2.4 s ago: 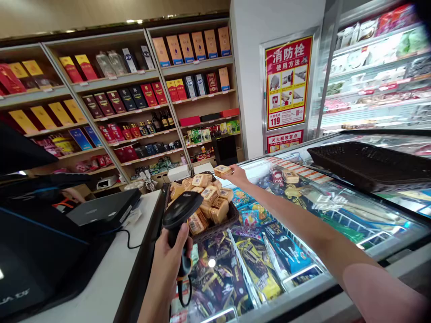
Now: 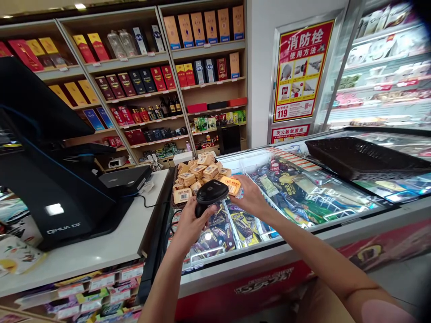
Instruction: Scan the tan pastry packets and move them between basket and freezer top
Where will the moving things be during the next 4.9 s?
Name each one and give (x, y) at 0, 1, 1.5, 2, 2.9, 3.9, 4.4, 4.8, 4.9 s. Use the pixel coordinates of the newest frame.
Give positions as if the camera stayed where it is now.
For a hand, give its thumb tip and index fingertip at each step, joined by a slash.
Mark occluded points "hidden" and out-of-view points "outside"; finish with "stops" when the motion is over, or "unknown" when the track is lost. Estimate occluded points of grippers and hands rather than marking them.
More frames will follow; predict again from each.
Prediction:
black handheld barcode scanner: (211, 195) (188, 195) (227, 181) (232, 193) (225, 165) (191, 154) (193, 154) (197, 154) (199, 155)
tan pastry packet: (230, 185) (211, 171) hidden hidden hidden hidden hidden hidden hidden
tan pastry packet: hidden hidden hidden hidden hidden (207, 163) (210, 160) (220, 150) (222, 149)
left hand: (216, 204)/(210, 205) (193, 201)/(189, 210) (231, 189)/(226, 190) (235, 202)/(230, 203) (225, 174)/(222, 178) (195, 160)/(192, 168) (197, 158)/(197, 161) (201, 158)/(200, 162) (203, 158)/(202, 164)
right hand: (229, 193)/(229, 178) (209, 172)/(211, 163) (241, 182)/(240, 179) (242, 186)/(240, 184) (236, 190)/(236, 184) (204, 179)/(213, 164) (212, 173)/(216, 160) (224, 150)/(228, 148) (224, 152)/(230, 147)

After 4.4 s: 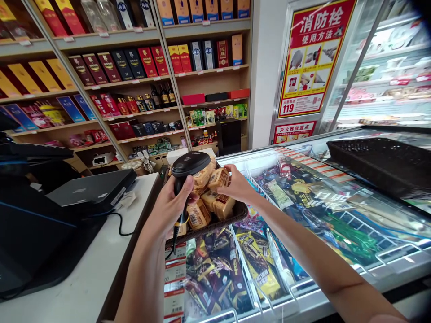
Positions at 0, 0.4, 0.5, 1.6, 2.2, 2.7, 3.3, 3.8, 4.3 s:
black handheld barcode scanner: (189, 167) (195, 169) (199, 169) (220, 178) (216, 174) (213, 174) (212, 177) (223, 170) (233, 173)
tan pastry packet: (218, 179) (241, 164) (243, 162) (242, 161) hidden hidden (289, 174) stops
tan pastry packet: hidden (231, 185) (231, 185) (231, 185) (231, 185) (231, 185) (228, 185) (240, 164) (252, 166)
left hand: (196, 177)/(195, 176) (204, 178)/(201, 180) (207, 179)/(204, 183) (228, 192)/(219, 198) (221, 186)/(214, 196) (222, 185)/(214, 192) (220, 188)/(211, 195) (234, 187)/(225, 186) (244, 191)/(234, 194)
right hand: (216, 190)/(222, 169) (237, 158)/(241, 153) (237, 161)/(243, 152) (247, 163)/(254, 159) unknown

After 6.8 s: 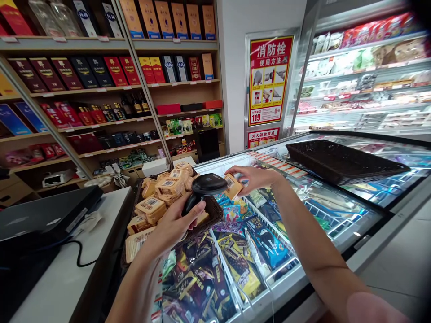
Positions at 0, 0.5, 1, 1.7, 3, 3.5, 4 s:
black handheld barcode scanner: (207, 187) (137, 174) (104, 178) (185, 177) (128, 177) (155, 178) (205, 184)
tan pastry packet: (232, 187) (244, 179) stops
tan pastry packet: hidden hidden (172, 188) (210, 163) (233, 185) stops
tan pastry packet: hidden hidden hidden hidden (189, 208) (190, 208) (230, 173)
left hand: (209, 202)/(202, 210) (137, 196)/(134, 206) (111, 194)/(112, 202) (191, 190)/(187, 200) (132, 195)/(132, 206) (160, 194)/(158, 202) (206, 198)/(201, 206)
right hand: (239, 197)/(225, 176) (236, 180)/(246, 172) (168, 198)/(179, 183) (214, 173)/(218, 161) (196, 196)/(205, 189) (190, 218)/(194, 200) (232, 185)/(227, 166)

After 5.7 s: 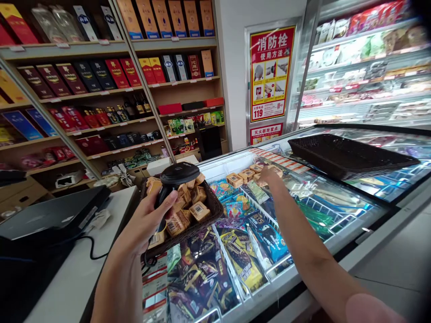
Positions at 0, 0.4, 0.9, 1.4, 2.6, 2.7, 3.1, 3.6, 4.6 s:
black handheld barcode scanner: (178, 176) (164, 180) (165, 180) (176, 178) (158, 174) (153, 175) (145, 177) (150, 178) (191, 180)
tan pastry packet: (199, 211) (199, 211) (195, 214) (212, 172) (253, 185) stops
tan pastry packet: hidden hidden hidden hidden hidden hidden (174, 178) (183, 174) (234, 184)
left hand: (181, 193)/(176, 201) (167, 197)/(163, 204) (167, 197)/(170, 198) (179, 194)/(175, 205) (162, 189)/(160, 200) (157, 189)/(155, 200) (151, 190)/(150, 200) (157, 191)/(155, 199) (195, 197)/(188, 204)
right hand: (255, 182)/(259, 170) (226, 180)/(230, 175) (197, 223)/(199, 204) (217, 181)/(220, 167) (249, 182)/(250, 174) (244, 180)/(246, 172) (178, 181)/(176, 173) (190, 181)/(191, 164) (233, 190)/(239, 182)

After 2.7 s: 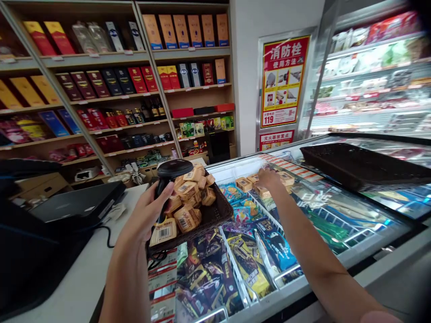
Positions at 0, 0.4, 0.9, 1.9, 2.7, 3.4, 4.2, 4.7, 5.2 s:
black handheld barcode scanner: (173, 170) (166, 172) (170, 173) (207, 177) (164, 177) (179, 179) (210, 188) (209, 189) (199, 188)
tan pastry packet: hidden (189, 176) (199, 172) (244, 186) (251, 191) stops
tan pastry packet: hidden hidden hidden hidden (190, 188) (210, 183) (240, 191) (241, 197) (235, 187)
left hand: (177, 184)/(172, 194) (171, 184)/(168, 193) (177, 185)/(173, 193) (211, 193)/(203, 200) (168, 192)/(164, 198) (180, 195)/(178, 201) (207, 206)/(203, 206) (208, 207)/(205, 205) (197, 206)/(192, 209)
right hand: (254, 183)/(256, 175) (191, 180)/(189, 172) (202, 180)/(204, 165) (242, 192)/(249, 185) (192, 192)/(194, 182) (210, 198)/(216, 175) (243, 205)/(239, 181) (249, 204)/(241, 193) (237, 193)/(232, 193)

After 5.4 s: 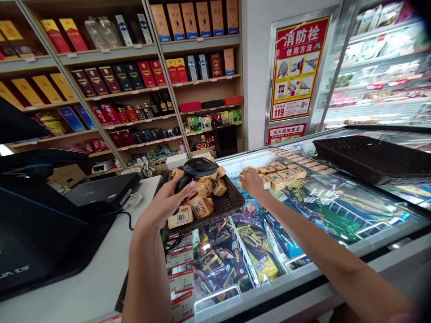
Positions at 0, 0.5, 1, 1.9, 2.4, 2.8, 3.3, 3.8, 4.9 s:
black handheld barcode scanner: (199, 169) (186, 167) (207, 166) (223, 169) (220, 167) (207, 166) (189, 164) (198, 164) (215, 171)
tan pastry packet: hidden (189, 189) (231, 178) (245, 174) (307, 175) (305, 176) stops
tan pastry packet: hidden hidden hidden hidden hidden hidden (204, 204) (234, 179) (288, 185)
left hand: (199, 185)/(194, 190) (187, 184)/(183, 189) (209, 180)/(203, 187) (226, 184)/(216, 192) (223, 182)/(213, 191) (210, 181)/(200, 187) (193, 178)/(187, 187) (201, 179)/(195, 187) (215, 187)/(205, 193)
right hand: (239, 177)/(237, 178) (178, 197)/(187, 186) (231, 185)/(238, 174) (244, 179)/(252, 170) (300, 175)/(314, 173) unknown

